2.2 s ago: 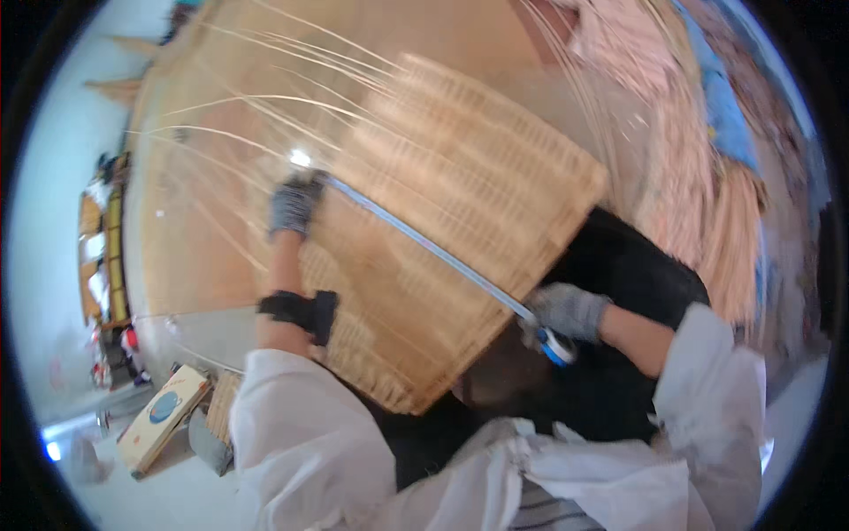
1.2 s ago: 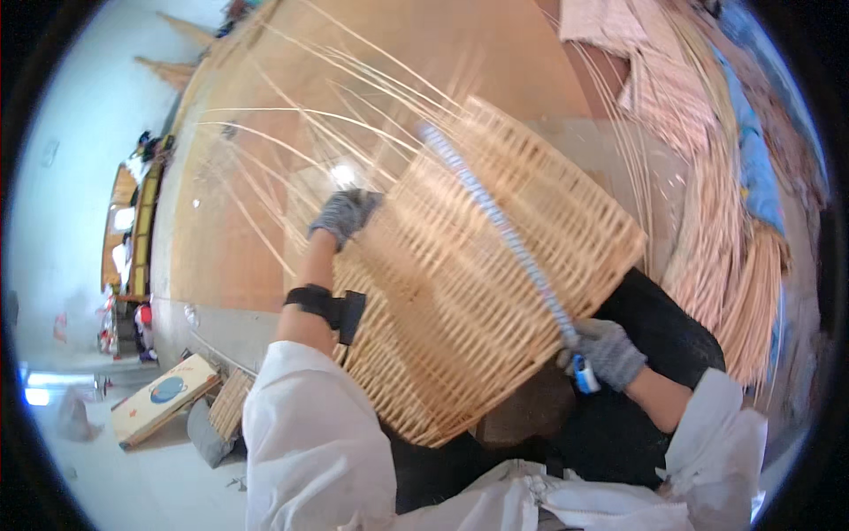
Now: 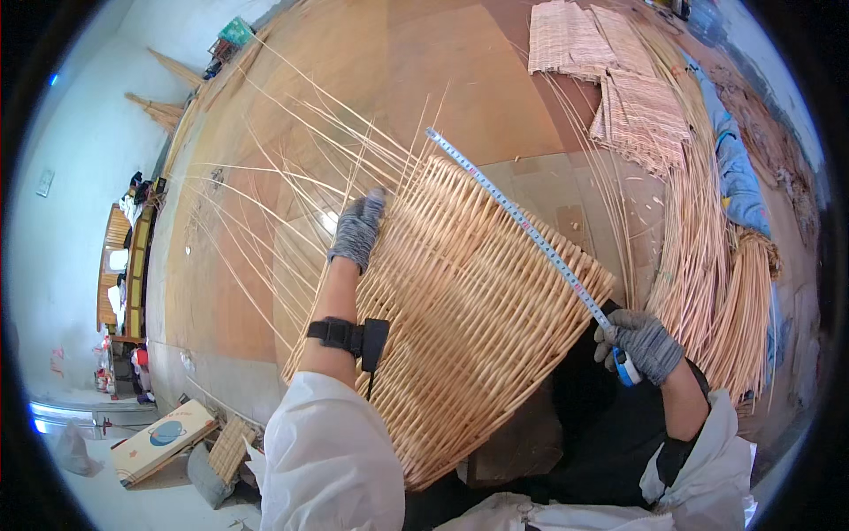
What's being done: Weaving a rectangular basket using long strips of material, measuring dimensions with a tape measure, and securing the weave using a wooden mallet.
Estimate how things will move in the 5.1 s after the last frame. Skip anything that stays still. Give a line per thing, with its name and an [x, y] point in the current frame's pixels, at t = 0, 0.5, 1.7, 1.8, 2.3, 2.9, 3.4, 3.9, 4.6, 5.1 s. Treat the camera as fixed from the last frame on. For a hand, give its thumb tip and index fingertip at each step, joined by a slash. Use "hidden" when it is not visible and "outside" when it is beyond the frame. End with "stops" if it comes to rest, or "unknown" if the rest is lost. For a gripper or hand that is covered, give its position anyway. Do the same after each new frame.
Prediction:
rectangular wicker basket: [451, 312] [458, 307] [475, 322] [482, 326] [519, 358] [516, 364] [514, 364] [516, 357] [520, 357] [543, 373]
blue and white tape measure: [625, 368] [642, 364] [615, 374] [644, 342] [648, 324] [638, 308] [630, 300] [634, 299] [629, 303] [636, 312]
left hand: [373, 193]/[379, 203] [407, 179]/[392, 182] [417, 205]/[413, 200] [431, 204]/[431, 201] [523, 257]/[518, 234] [530, 270]/[527, 264] [531, 273]/[529, 269] [526, 277]/[524, 273] [535, 289]/[527, 283] [529, 297]/[521, 277]
right hand: [604, 330]/[601, 339] [617, 330]/[614, 340] [602, 340]/[596, 341] [634, 310]/[628, 308] [643, 268]/[631, 252] [632, 242]/[632, 253] [606, 235]/[608, 238] [601, 239]/[604, 241] [624, 232]/[621, 237] [616, 244]/[612, 246]

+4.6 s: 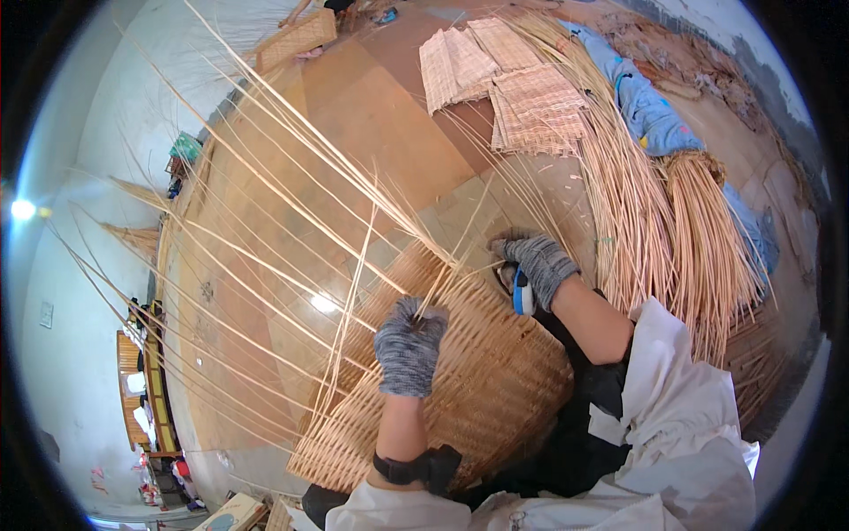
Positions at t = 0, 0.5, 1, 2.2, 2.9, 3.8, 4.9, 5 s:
rectangular wicker basket: [444, 365] [446, 371] [445, 373] [463, 373] [434, 375] [409, 341] stops
blue and white tape measure: [523, 293] [528, 298] [529, 300] [548, 297] [564, 383] [551, 360] [586, 343] [585, 344]
left hand: [438, 312]/[430, 310] [413, 322]/[402, 311] [431, 290]/[422, 278] [478, 306]/[444, 281] [451, 312]/[447, 300] [370, 239]/[352, 229] [358, 239]/[347, 227] [357, 239]/[346, 226]
right hand: [494, 241]/[494, 245] [482, 255]/[486, 256] [480, 256]/[488, 262] [494, 256]/[501, 256] [529, 355]/[530, 328] [519, 324]/[522, 334] [553, 327]/[554, 332] [553, 329]/[554, 333]

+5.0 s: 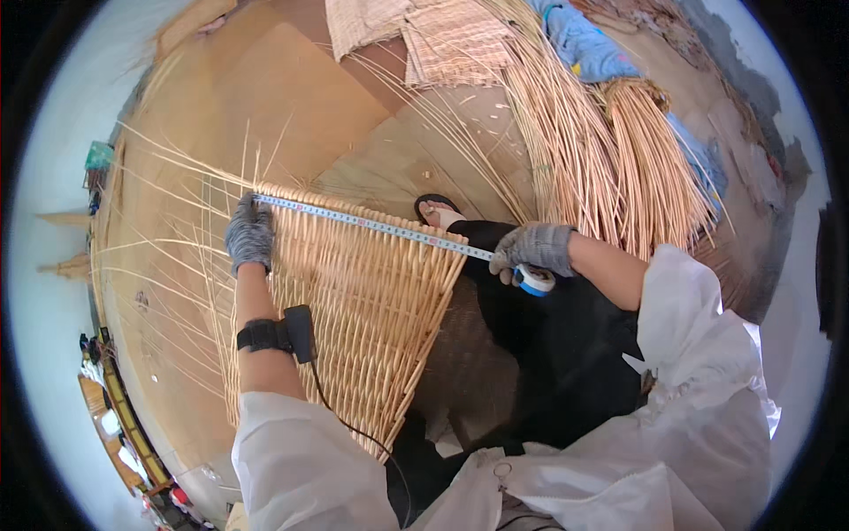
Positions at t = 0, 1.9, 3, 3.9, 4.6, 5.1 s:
rectangular wicker basket: [342, 308] [314, 279] [316, 302] [328, 352] [336, 401] [345, 366]
wooden mallet: hidden hidden hidden hidden [588, 237] [400, 226]
left hand: [264, 207]/[251, 195] [166, 203]/[167, 206] [294, 425]/[270, 416] [195, 488]/[161, 462] [216, 470]/[196, 452] [304, 479]/[294, 469]
right hand: [494, 268]/[497, 273] [525, 255]/[502, 249] [416, 396]/[412, 390] [611, 340]/[615, 335] [568, 285]/[567, 267] [426, 224]/[419, 203]

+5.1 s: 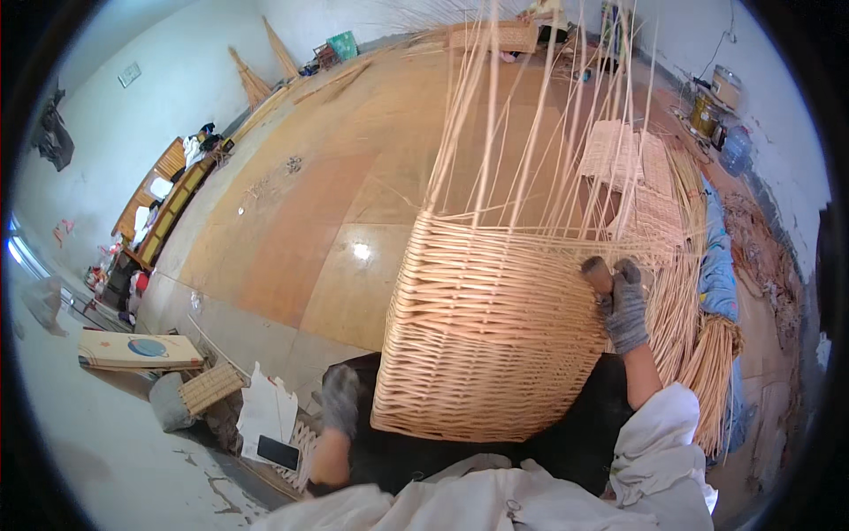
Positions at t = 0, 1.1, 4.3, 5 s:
rectangular wicker basket: [491, 325] [502, 344] [500, 325] [489, 330]
wooden mallet: [600, 279] [666, 327] [673, 122] [615, 215]
left hand: [362, 364]/[352, 353] [370, 373]/[392, 371] [378, 377]/[396, 375] [388, 365]/[397, 359]
right hand: [612, 288]/[616, 276] [677, 374]/[674, 365] [682, 234]/[670, 229] [629, 256]/[626, 247]

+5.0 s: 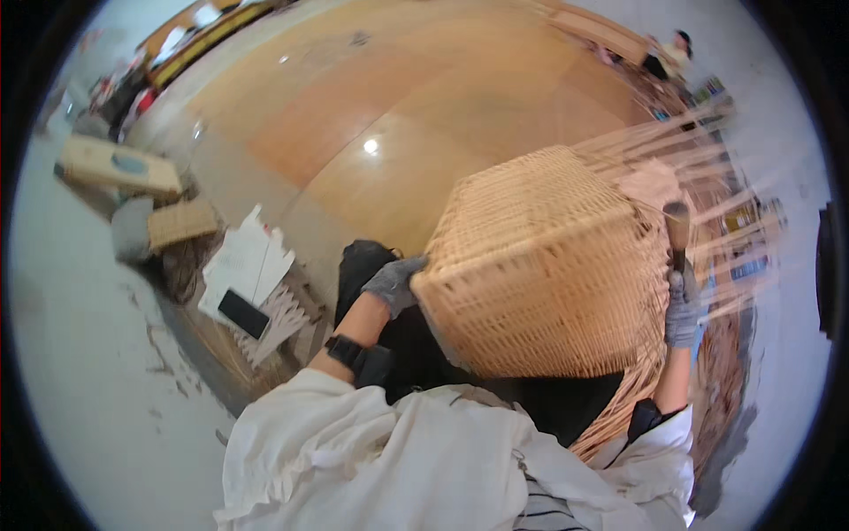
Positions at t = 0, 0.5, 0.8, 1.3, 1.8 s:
rectangular wicker basket: [544, 265] [537, 269] [550, 261] [539, 275] [528, 273]
wooden mallet: [678, 236] [674, 244] [720, 248] hidden [641, 255]
left hand: [422, 257]/[432, 255] [430, 253]/[442, 253] [413, 252]/[430, 248] [401, 252]/[420, 251] [392, 255]/[410, 253]
right hand: [675, 271]/[670, 263] [673, 260]/[672, 256] [698, 293]/[695, 279] [808, 320]/[802, 308] [723, 293]/[726, 294]

